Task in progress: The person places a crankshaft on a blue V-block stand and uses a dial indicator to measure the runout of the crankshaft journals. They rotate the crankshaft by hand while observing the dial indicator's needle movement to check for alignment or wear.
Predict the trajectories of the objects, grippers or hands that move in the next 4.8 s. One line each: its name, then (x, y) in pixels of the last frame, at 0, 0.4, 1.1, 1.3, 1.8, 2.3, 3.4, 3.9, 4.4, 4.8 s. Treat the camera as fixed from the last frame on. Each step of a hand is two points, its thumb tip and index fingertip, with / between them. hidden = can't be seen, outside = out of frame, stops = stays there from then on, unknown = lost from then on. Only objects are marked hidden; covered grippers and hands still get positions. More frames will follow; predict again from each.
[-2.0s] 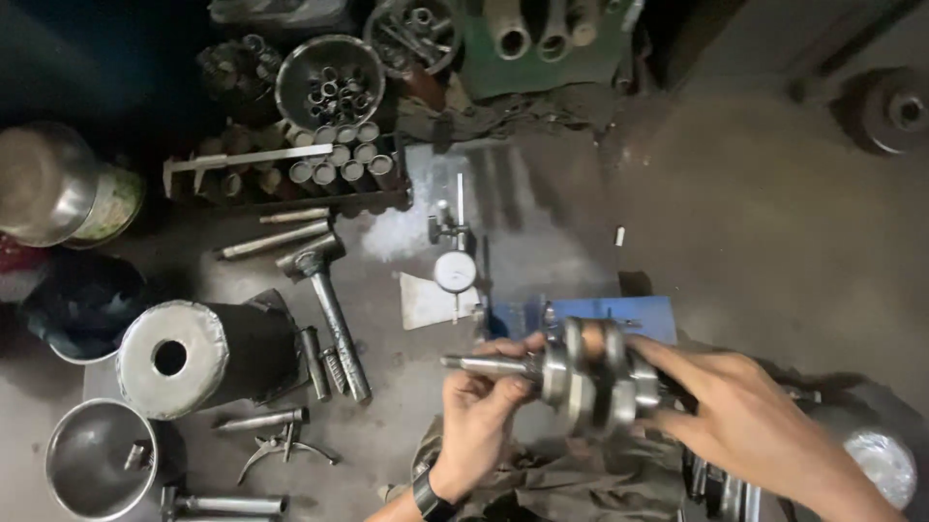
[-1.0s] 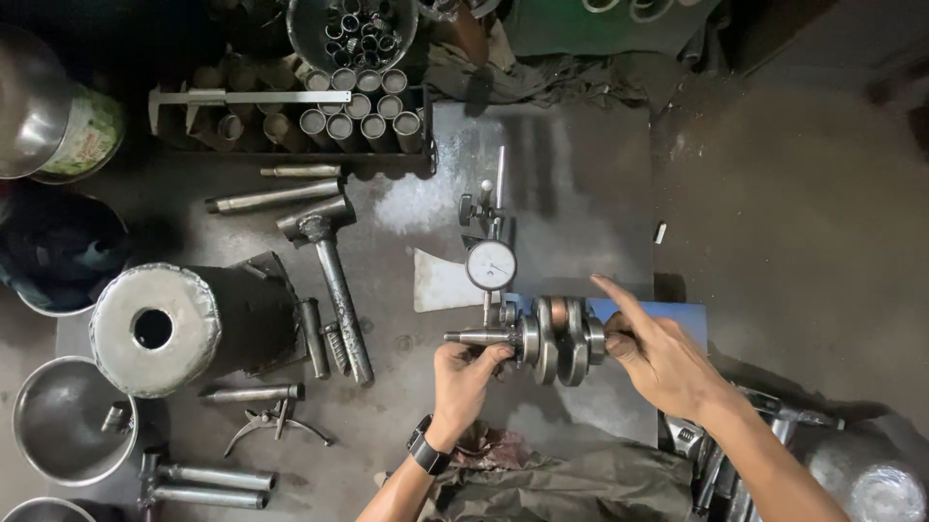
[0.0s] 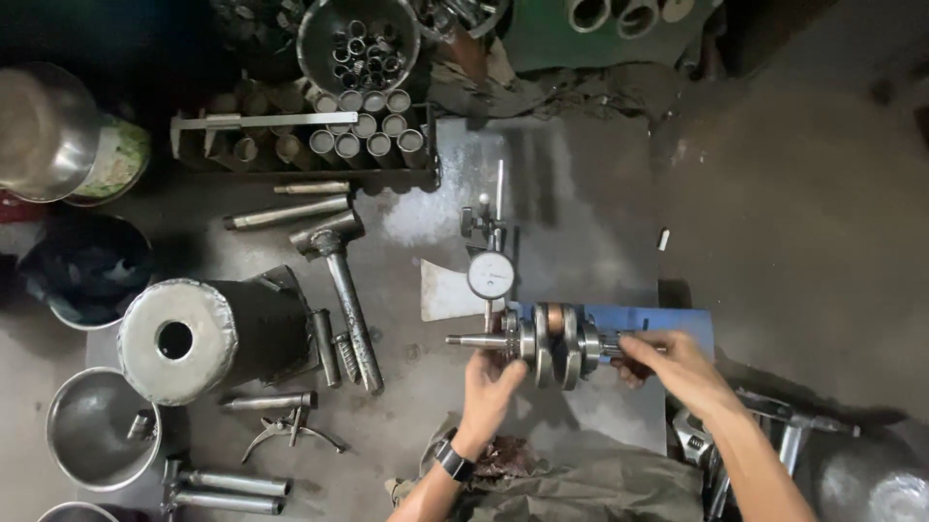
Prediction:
right hand: (624, 341)/(618, 359) (616, 352)/(616, 357) (619, 351)/(618, 347) (614, 360)/(614, 345) (617, 359)/(616, 347) (630, 334)/(621, 340) (627, 345)/(622, 342) (614, 369)/(613, 337) (624, 339)/(617, 349) (613, 369)/(611, 329)

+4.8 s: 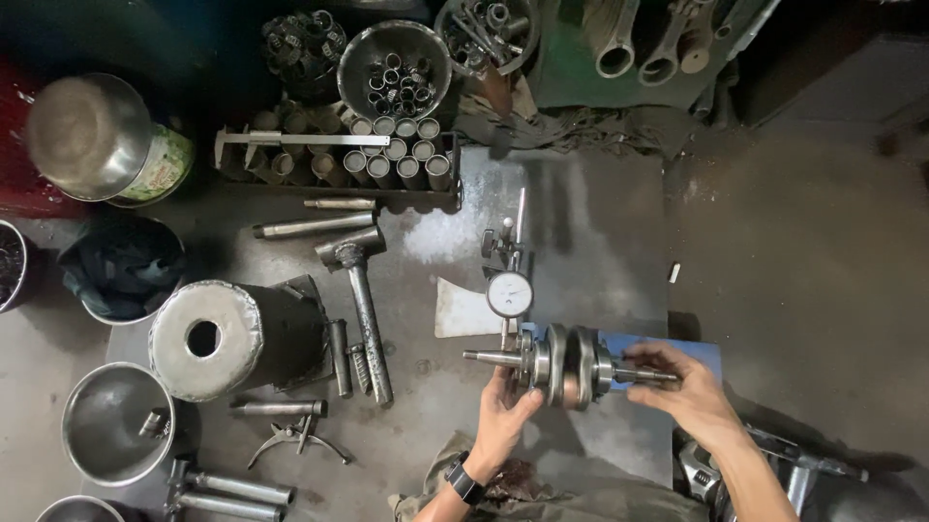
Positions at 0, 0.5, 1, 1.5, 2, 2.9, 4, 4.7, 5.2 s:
left hand: (540, 393)/(525, 352) (541, 394)/(526, 352) (541, 396)/(525, 351) (541, 395)/(527, 352) (538, 395)/(520, 350) (530, 393)/(515, 352) (505, 394)/(501, 363) (478, 304)/(463, 273) (501, 273)/(491, 222)
right hand: (628, 394)/(628, 355) (633, 388)/(630, 372) (638, 379)/(637, 376) (639, 372)/(638, 373) (641, 374)/(638, 377) (635, 388)/(635, 364) (636, 377)/(632, 378) (642, 384)/(640, 371) (673, 360)/(650, 358)

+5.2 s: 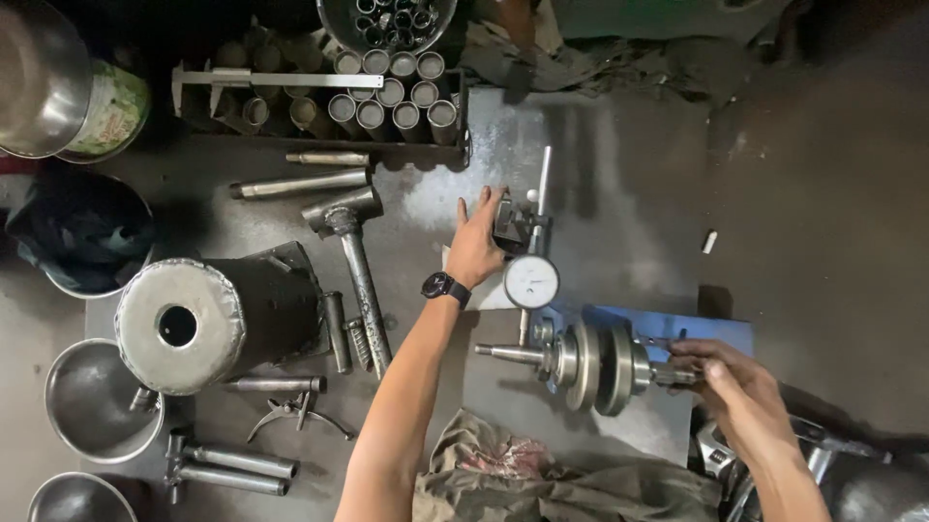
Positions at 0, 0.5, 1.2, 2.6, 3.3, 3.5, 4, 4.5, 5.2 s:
left hand: (510, 244)/(500, 186) (517, 249)/(503, 187) (519, 252)/(504, 185) (517, 255)/(505, 188) (515, 252)/(506, 189) (513, 249)/(506, 189) (517, 252)/(505, 185) (518, 256)/(504, 186) (513, 316)/(487, 272)
right hand: (706, 356)/(677, 348) (688, 371)/(676, 380) (682, 381)/(676, 378) (687, 375)/(676, 382) (688, 379)/(675, 372) (681, 390)/(676, 377) (689, 379)/(674, 373) (683, 388)/(672, 372) (673, 390)/(665, 354)

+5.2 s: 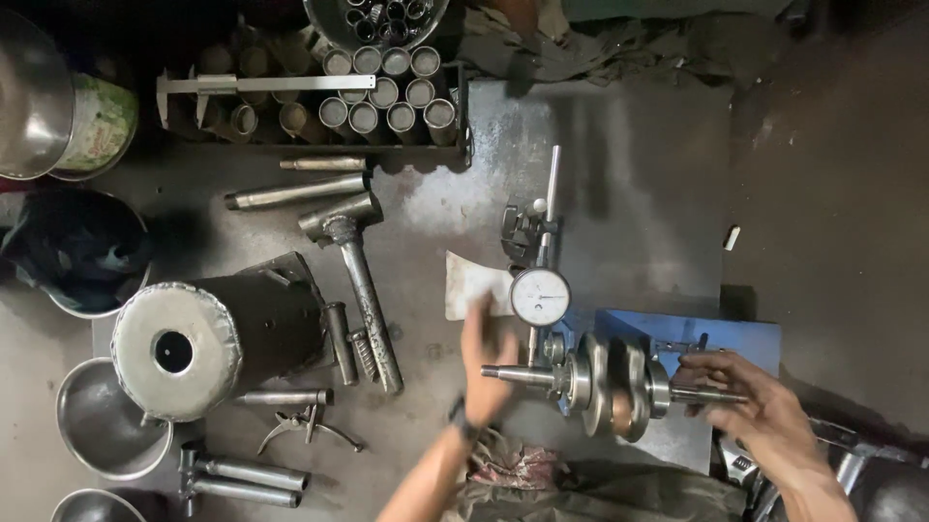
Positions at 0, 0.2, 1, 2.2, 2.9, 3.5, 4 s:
left hand: (524, 330)/(495, 283) (537, 413)/(525, 345) (570, 421)/(543, 340) (568, 420)/(542, 342) (568, 419)/(541, 339) (568, 418)/(539, 343) (543, 392)/(529, 356)
right hand: (699, 407)/(689, 366) (713, 387)/(691, 384) (699, 393)/(688, 387) (690, 402)/(688, 390) (707, 379)/(686, 385) (681, 418)/(679, 369) (691, 399)/(681, 373)

